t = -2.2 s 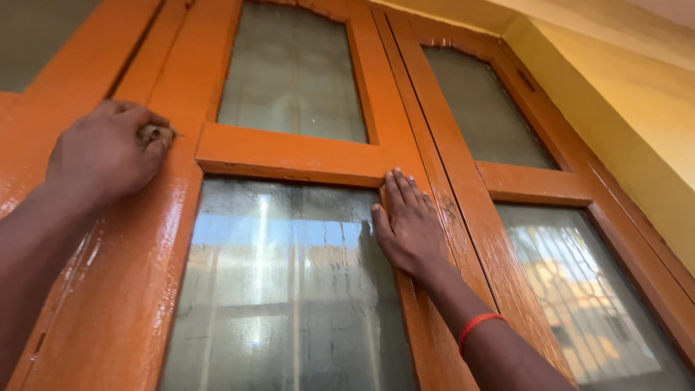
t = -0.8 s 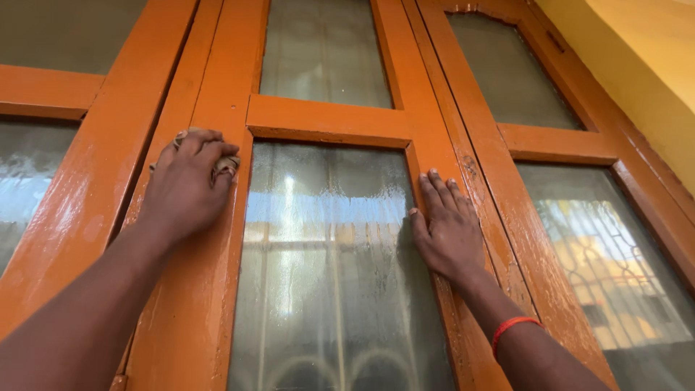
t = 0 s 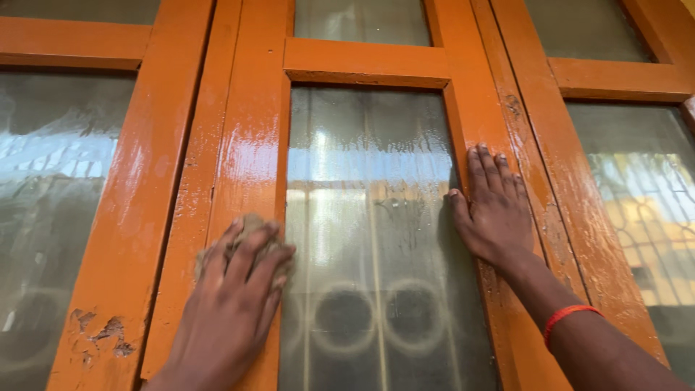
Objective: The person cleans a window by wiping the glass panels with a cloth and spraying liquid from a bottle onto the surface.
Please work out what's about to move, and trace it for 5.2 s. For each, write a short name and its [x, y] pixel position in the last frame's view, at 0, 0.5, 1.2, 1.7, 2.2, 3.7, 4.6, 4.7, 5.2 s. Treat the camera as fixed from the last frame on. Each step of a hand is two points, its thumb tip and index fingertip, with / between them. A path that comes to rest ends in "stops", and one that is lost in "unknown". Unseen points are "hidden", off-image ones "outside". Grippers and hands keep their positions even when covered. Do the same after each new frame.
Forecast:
crumpled beige cloth: [247, 250] [225, 147] [250, 172] [251, 238] outside outside [266, 272] [268, 260] [285, 173]
left hand: [282, 279]/[287, 243] [247, 170]/[250, 147] [282, 200]/[282, 168] [285, 273]/[289, 238] outside/[275, 368] outside [266, 280]/[264, 199] [251, 303]/[264, 210] [266, 200]/[262, 164]
right hand: [456, 193]/[478, 149] [455, 194]/[476, 150] [460, 200]/[481, 156] [465, 210]/[487, 166] [471, 251]/[498, 201] [472, 270]/[501, 217] [268, 263]/[275, 225] [269, 272]/[276, 229] [288, 177]/[285, 154]

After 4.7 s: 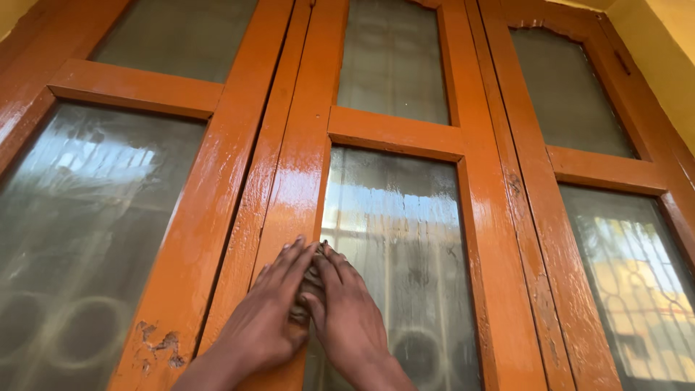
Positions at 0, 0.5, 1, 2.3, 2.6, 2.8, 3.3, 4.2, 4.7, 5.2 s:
crumpled beige cloth: [312, 282] [325, 207] [337, 165] [337, 163] [388, 168] [435, 171] [423, 226] [422, 209] [374, 229] [404, 207]
left hand: [294, 318]/[313, 240] [308, 229]/[307, 197] [324, 227]/[314, 194] [316, 230]/[309, 197] [317, 229]/[310, 196] [319, 225]/[313, 194] [312, 227]/[306, 196] [322, 228]/[315, 196] [316, 229]/[312, 197] [316, 228]/[312, 196]
right hand: [312, 293]/[320, 256] [327, 211]/[327, 190] [344, 173]/[339, 149] [339, 179]/[337, 147] [385, 185]/[387, 154] [431, 186]/[439, 155] [423, 228]/[441, 219] [416, 214]/[421, 191] [378, 238]/[376, 206] [407, 215]/[409, 190]

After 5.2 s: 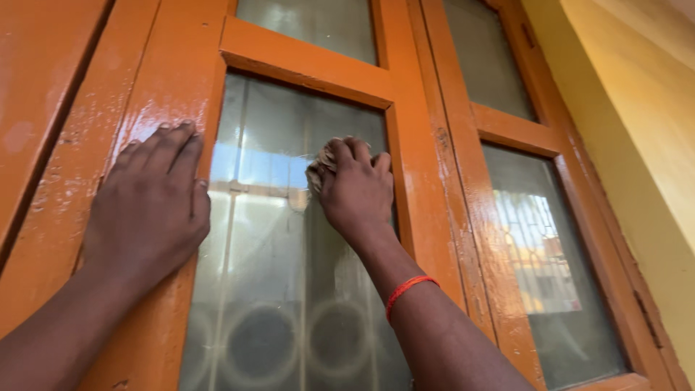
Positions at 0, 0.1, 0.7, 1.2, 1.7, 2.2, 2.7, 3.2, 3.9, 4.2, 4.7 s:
crumpled beige cloth: [326, 165] [304, 166] [297, 166] [299, 164] [248, 137] [329, 159] [309, 195] [323, 192] [333, 248] [371, 220] [364, 189]
left hand: [198, 184]/[193, 137] [200, 182]/[192, 133] [216, 186]/[202, 128] [219, 181]/[204, 124] [215, 176]/[202, 123] [197, 178]/[184, 120] [196, 186]/[184, 130] [198, 193]/[189, 138] [246, 257]/[242, 203] [392, 260]/[390, 209] [395, 230]/[377, 178]
right hand: [329, 175]/[333, 144] [309, 175]/[313, 142] [295, 180]/[299, 145] [300, 176]/[302, 143] [249, 146]/[259, 113] [329, 164]/[335, 134] [315, 204]/[316, 166] [325, 215]/[335, 173] [342, 275]/[340, 215] [386, 246]/[397, 215] [431, 198]/[430, 175]

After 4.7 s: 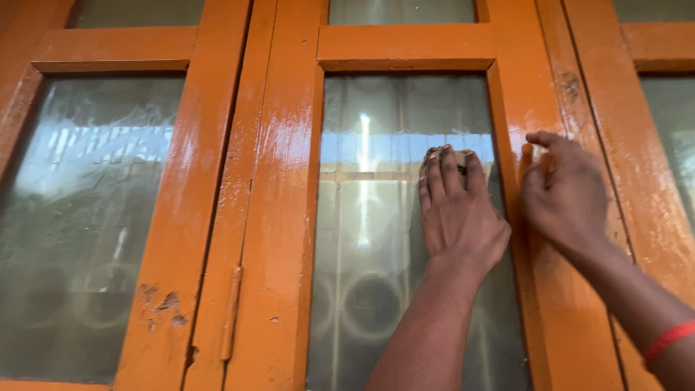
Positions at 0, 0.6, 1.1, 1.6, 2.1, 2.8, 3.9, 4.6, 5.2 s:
crumpled beige cloth: [454, 166] [480, 223] [409, 152] [421, 238] [368, 228] [483, 353] [381, 247] [373, 349] [464, 307]
left hand: [493, 206]/[467, 153] [511, 276]/[504, 228] [434, 191]/[420, 146] [430, 274]/[426, 227] [378, 256]/[360, 217] outside/[494, 363] [378, 271]/[391, 238] outside/[389, 362] [441, 330]/[452, 274]
right hand: [535, 166]/[533, 140] [534, 173]/[535, 144] [536, 174]/[535, 147] [537, 176]/[536, 151] [540, 178]/[539, 154] [547, 181]/[544, 164] [546, 184]/[541, 164] [548, 183]/[543, 168] [460, 318]/[464, 274]

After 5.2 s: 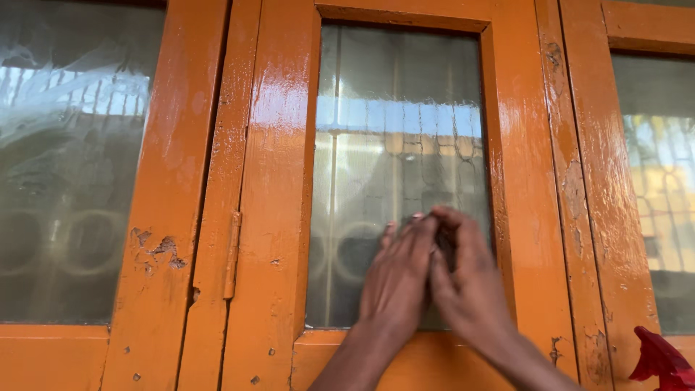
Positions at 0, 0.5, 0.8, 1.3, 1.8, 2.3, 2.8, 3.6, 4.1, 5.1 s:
crumpled beige cloth: [437, 241] [421, 225] [435, 104] [430, 222] [438, 224] [471, 158] [482, 143] [499, 235] [489, 116] [496, 182]
left hand: [415, 262]/[428, 214] [322, 235]/[315, 168] [305, 132]/[288, 91] [301, 147]/[283, 105] [299, 153]/[283, 112] [298, 156]/[284, 116] [299, 148]/[284, 103] [300, 149]/[285, 108] [303, 150]/[287, 109] [299, 163]/[282, 121]
right hand: [433, 249]/[438, 213] [415, 237]/[394, 212] [445, 115]/[439, 75] [437, 232]/[442, 193] [442, 234]/[437, 196] [467, 167]/[464, 141] [476, 148]/[479, 116] [480, 241]/[478, 210] [476, 126]/[475, 111] [482, 191]/[487, 166]

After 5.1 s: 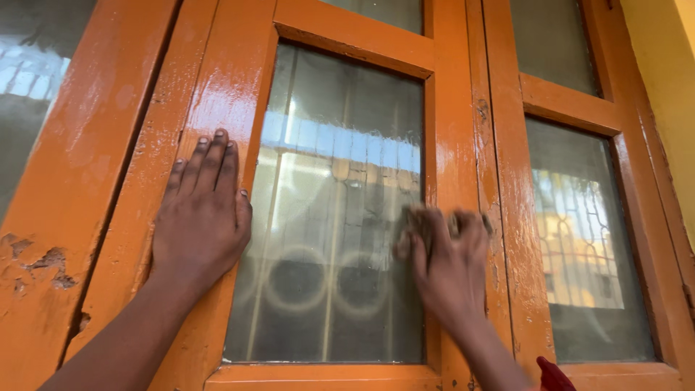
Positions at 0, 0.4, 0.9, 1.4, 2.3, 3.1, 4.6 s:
crumpled beige cloth: [429, 230] [437, 336] [270, 385] [422, 361] outside outside [223, 388]
left hand: [239, 193]/[226, 145] [239, 200]/[228, 151] [232, 219]/[224, 170] [233, 227]/[229, 181] [226, 230]/[220, 183] [218, 235]/[211, 187] outside/[190, 374]
right hand: [417, 237]/[422, 214] [425, 347]/[443, 321] outside/[244, 380] [416, 374]/[428, 342] outside outside outside

